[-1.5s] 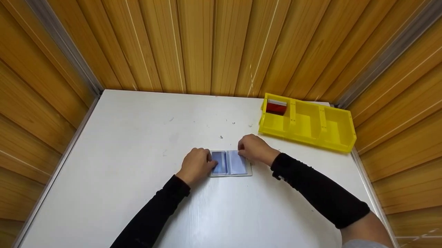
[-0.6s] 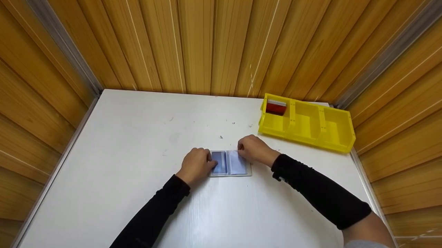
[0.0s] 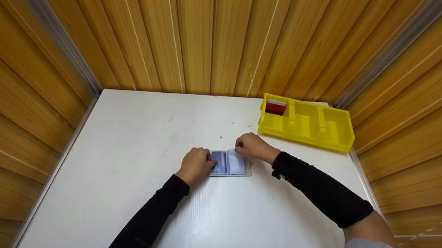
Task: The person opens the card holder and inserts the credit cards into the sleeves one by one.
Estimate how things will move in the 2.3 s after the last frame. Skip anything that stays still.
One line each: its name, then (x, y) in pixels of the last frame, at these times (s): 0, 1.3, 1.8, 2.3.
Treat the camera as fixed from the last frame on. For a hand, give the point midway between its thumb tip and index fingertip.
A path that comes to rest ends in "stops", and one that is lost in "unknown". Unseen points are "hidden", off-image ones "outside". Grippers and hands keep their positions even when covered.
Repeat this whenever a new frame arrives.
right hand: (240, 153) (223, 150) (218, 154) (218, 155)

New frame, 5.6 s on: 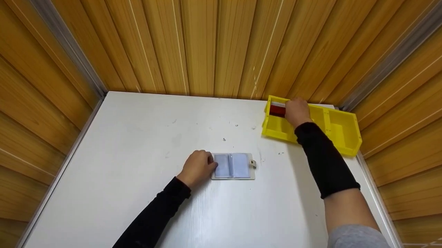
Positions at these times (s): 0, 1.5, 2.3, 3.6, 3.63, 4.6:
red card with black stripe: (279, 111) (278, 110) (278, 111) (278, 109) (278, 108) (267, 113)
right hand: (292, 112) (292, 109) (291, 110) (289, 109) (290, 109) (279, 118)

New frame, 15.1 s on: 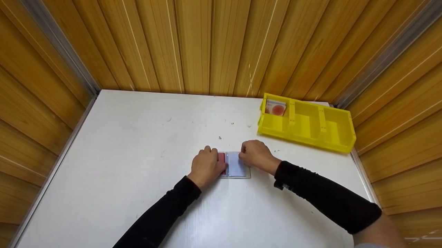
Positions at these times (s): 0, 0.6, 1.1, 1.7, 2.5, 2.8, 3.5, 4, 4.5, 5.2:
left hand: (223, 163) (224, 165) (220, 163) (210, 169) stops
right hand: (246, 158) (247, 158) (245, 158) (244, 157) (245, 158) (243, 158) (243, 156) (236, 154) (233, 153) (223, 153)

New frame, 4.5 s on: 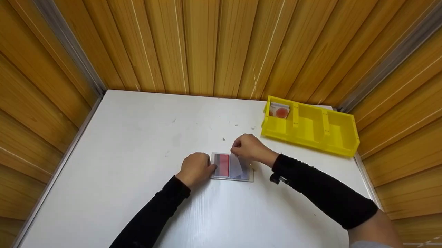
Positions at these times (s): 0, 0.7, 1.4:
right hand: (237, 154) (227, 154) (225, 160)

